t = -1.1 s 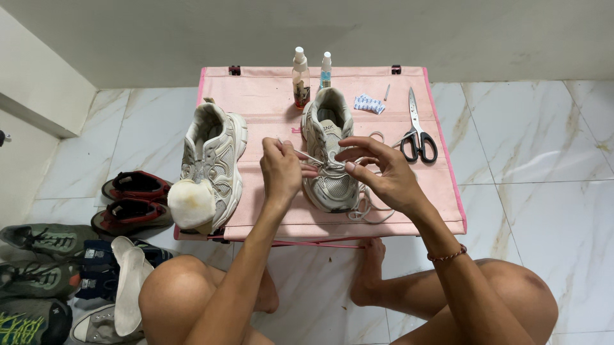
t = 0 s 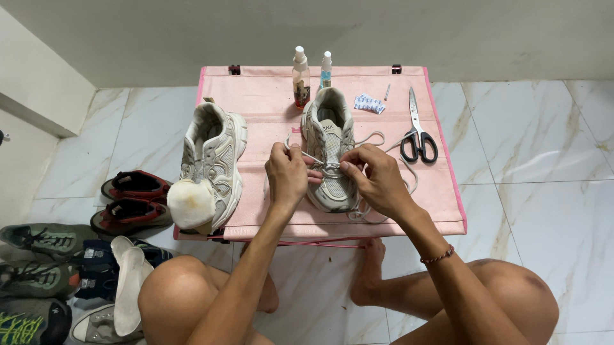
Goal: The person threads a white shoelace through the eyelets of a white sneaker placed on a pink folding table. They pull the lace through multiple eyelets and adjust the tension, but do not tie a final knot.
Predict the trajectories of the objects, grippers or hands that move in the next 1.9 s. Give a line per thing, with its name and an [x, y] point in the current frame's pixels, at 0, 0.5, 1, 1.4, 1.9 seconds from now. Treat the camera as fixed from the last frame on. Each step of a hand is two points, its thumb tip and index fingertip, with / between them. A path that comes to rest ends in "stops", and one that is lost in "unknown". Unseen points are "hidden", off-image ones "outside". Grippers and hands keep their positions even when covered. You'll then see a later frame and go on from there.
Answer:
left hand: [295, 145]/[300, 154] [312, 155]/[316, 160] [306, 159]/[302, 153] [316, 161]/[308, 152] [320, 162]/[302, 151]

